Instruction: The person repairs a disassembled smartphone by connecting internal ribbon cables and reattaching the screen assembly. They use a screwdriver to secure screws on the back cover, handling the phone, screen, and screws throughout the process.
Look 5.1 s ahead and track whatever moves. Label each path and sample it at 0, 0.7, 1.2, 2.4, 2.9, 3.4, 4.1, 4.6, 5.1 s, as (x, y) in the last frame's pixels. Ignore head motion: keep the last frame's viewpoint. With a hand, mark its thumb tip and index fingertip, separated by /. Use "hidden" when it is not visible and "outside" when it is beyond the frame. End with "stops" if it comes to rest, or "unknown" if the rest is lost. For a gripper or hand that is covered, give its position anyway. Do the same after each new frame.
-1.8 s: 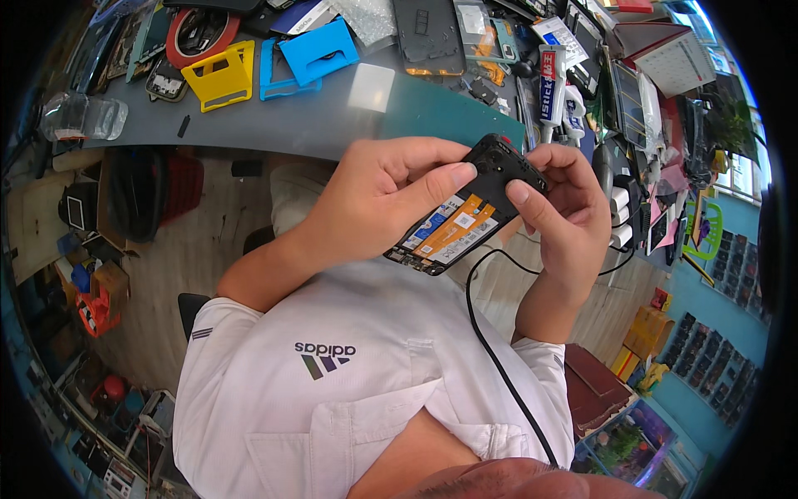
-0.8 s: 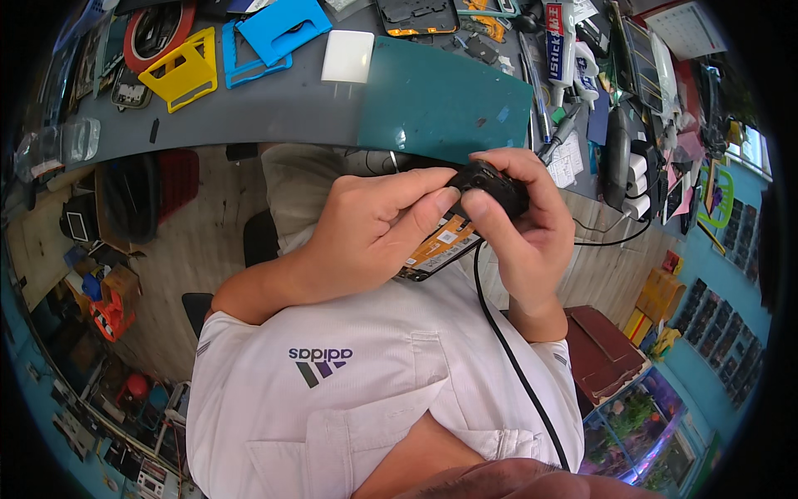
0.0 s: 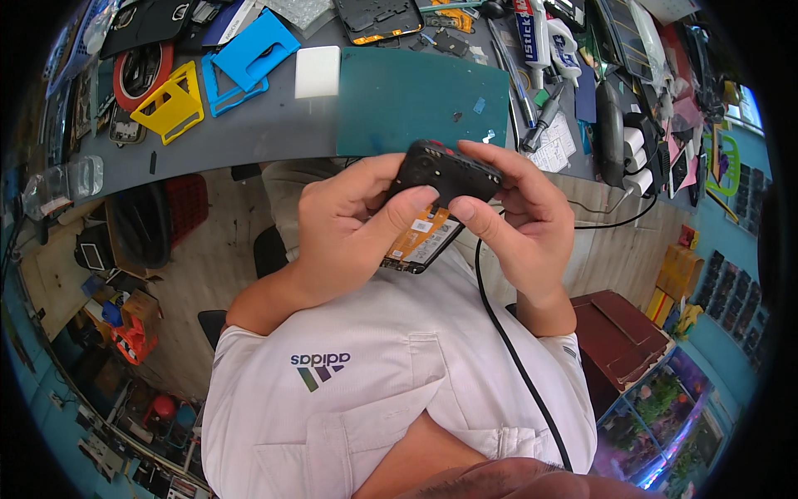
opened smartphone with exposed battery: (431, 208) (428, 201) (430, 216) (441, 139) stops
dark precision screwdriver: (546, 116) (546, 116) (546, 116) (546, 116) (546, 116) (546, 116) (560, 99) (594, 79) (641, 119)
left hand: (422, 196)/(426, 159) (415, 183)/(418, 149) (420, 196)/(425, 162) (414, 191)/(431, 172) (418, 190)/(431, 167) (371, 259)/(380, 233) outside (376, 2)/outside outside
right hand: (457, 200)/(463, 156) (477, 181)/(471, 167) (466, 179)/(462, 174) (467, 68)/(478, 60) (566, 111)/(562, 87) (556, 141)/(545, 116) (551, 75)/(567, 77) (619, 88)/(616, 78) (673, 138)/(652, 119)

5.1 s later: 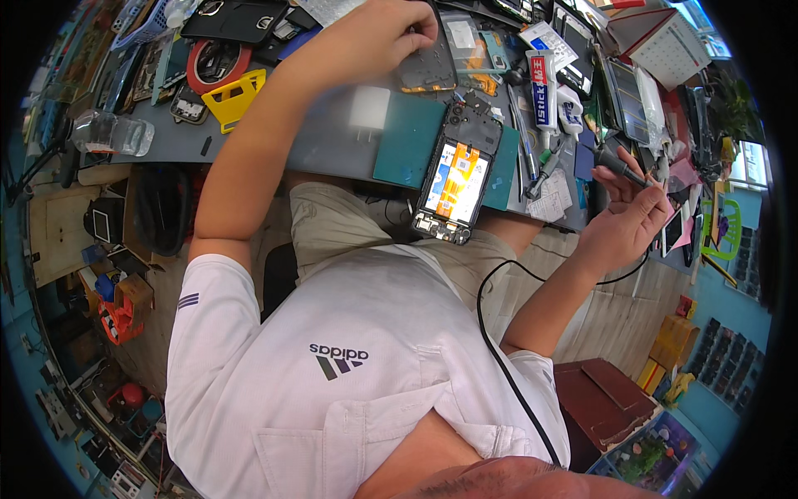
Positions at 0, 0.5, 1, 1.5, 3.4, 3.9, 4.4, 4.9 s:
dark precision screwdriver: (622, 168) (591, 170) (559, 180) (555, 180) (516, 147) (523, 139) (516, 139) (522, 135)
left hand: (427, 43)/(424, 39) (467, 113)/(482, 92) (476, 155)/(508, 125) (480, 161)/(521, 134) (431, 79)/(435, 68) (444, 85)/(446, 76) (432, 50)/(429, 44) (437, 65)/(449, 47)
right hand: (655, 188)/(639, 173) (604, 170)/(605, 150) (535, 176)/(560, 157) (525, 166)/(545, 148) (495, 146)/(526, 130) (505, 146)/(528, 124) (496, 148)/(524, 126) (511, 146)/(532, 131)

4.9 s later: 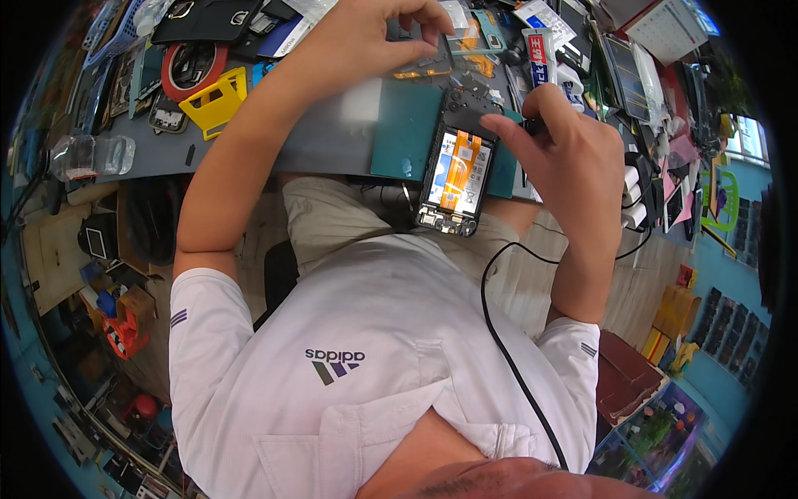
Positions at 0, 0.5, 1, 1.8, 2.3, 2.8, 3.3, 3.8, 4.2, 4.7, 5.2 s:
dark precision screwdriver: (532, 126) (526, 125) (532, 124) (543, 134) (526, 128) (519, 128) (504, 126) stops
left hand: (430, 49)/(442, 29) (455, 76)/(482, 47) (464, 113)/(508, 79) (466, 121)/(523, 73) (460, 120)/(521, 64) (451, 117)/(515, 72) (450, 117)/(516, 73) (410, 25)/(416, 10) (395, 48)/(396, 41) (390, 55)/(384, 48) (399, 44)/(401, 34)
right hand: (513, 131)/(535, 115) (493, 127)/(526, 106) (500, 129)/(528, 104) (507, 128)/(537, 113) (500, 131)/(522, 107) (498, 135)/(514, 112) (491, 140)/(498, 115) (491, 132)/(509, 102) (479, 131)/(504, 97) (485, 137)/(503, 97) (495, 142)/(510, 112)

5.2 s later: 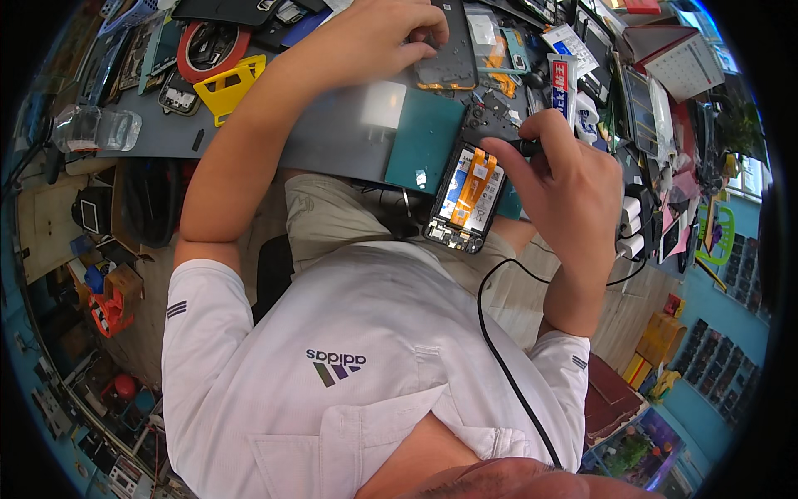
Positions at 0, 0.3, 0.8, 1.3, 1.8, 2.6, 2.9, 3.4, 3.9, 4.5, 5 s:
dark precision screwdriver: (527, 147) (526, 141) (524, 144) (530, 141) (555, 140) (553, 135) (552, 135) (561, 140) (572, 151) (561, 145) (544, 120)
left hand: (427, 52)/(431, 43) (433, 61)/(435, 54) (436, 52)/(436, 46) (448, 51)/(449, 43) (468, 107)/(520, 72) (473, 113)/(529, 74) (473, 114)/(528, 76) (480, 115)/(531, 78) (484, 119)/(536, 73) (481, 120)/(535, 73) (475, 111)/(527, 66)
right hand: (510, 163)/(529, 136) (500, 154)/(526, 122) (494, 151)/(524, 118) (500, 143)/(530, 116) (512, 133)/(546, 113) (516, 124)/(552, 109) (514, 125)/(551, 109) (522, 129)/(559, 115) (533, 135)/(577, 125) (519, 134)/(562, 116) (503, 115)/(535, 98)

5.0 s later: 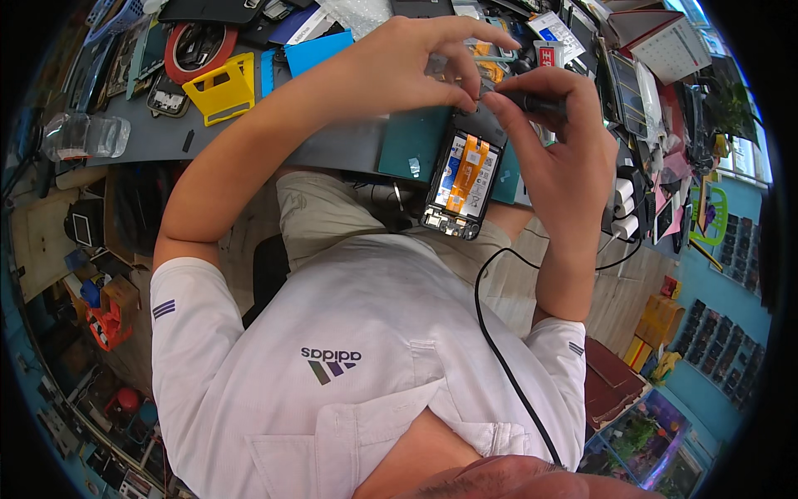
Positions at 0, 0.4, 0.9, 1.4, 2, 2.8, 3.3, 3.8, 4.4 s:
dark precision screwdriver: (534, 102) (515, 102) (509, 101) (496, 93) (491, 96) (503, 88) (486, 88) (497, 86) (482, 96)
small black phone speaker module: hidden hidden hidden hidden hidden (460, 53) (457, 45) (435, 71) (411, 126)
left hand: (465, 97)/(514, 51) (434, 92)/(497, 58) (434, 92)/(485, 55) (437, 41)/(445, 25) (424, 72)/(412, 50) (434, 48)/(423, 35) (438, 33)/(443, 21) (417, 51)/(425, 45) (365, 142)/(392, 131)
right hand: (493, 99)/(524, 82) (485, 106)/(506, 84) (477, 106)/(497, 86) (474, 108)/(487, 78) (462, 106)/(487, 77) (469, 92)/(500, 70) (456, 105)/(475, 64) (453, 98)/(490, 67) (443, 96)/(488, 81)

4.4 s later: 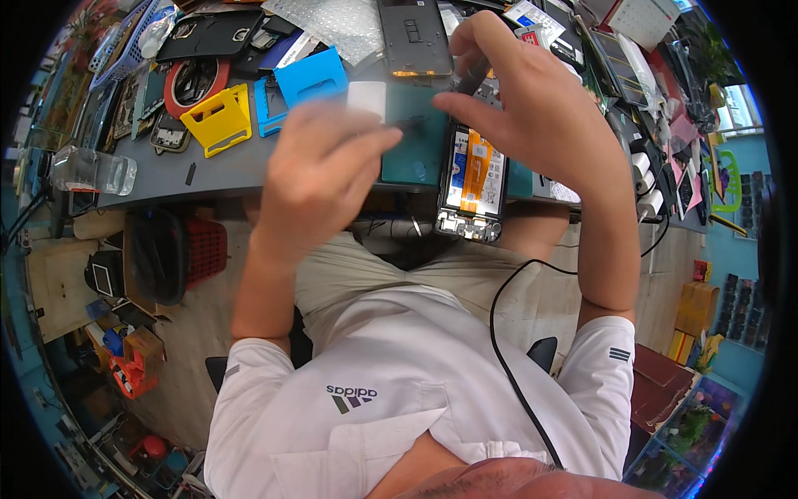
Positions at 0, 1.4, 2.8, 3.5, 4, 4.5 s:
dark precision screwdriver: (471, 77) (512, 72) (557, 112) (557, 116) (552, 102) (547, 96)
small black phone speaker module: (409, 127) (409, 144) stops
left hand: (365, 153)/(389, 134) (402, 67)/(400, 56) (466, 100)/(498, 70) (469, 104)/(506, 67) (478, 102)/(519, 70) (461, 102)/(522, 74)
right hand: (434, 86)/(474, 59) (470, 78)/(511, 67) (518, 101)/(550, 97) (518, 103)/(550, 98) (525, 100)/(548, 79) (522, 101)/(540, 76)

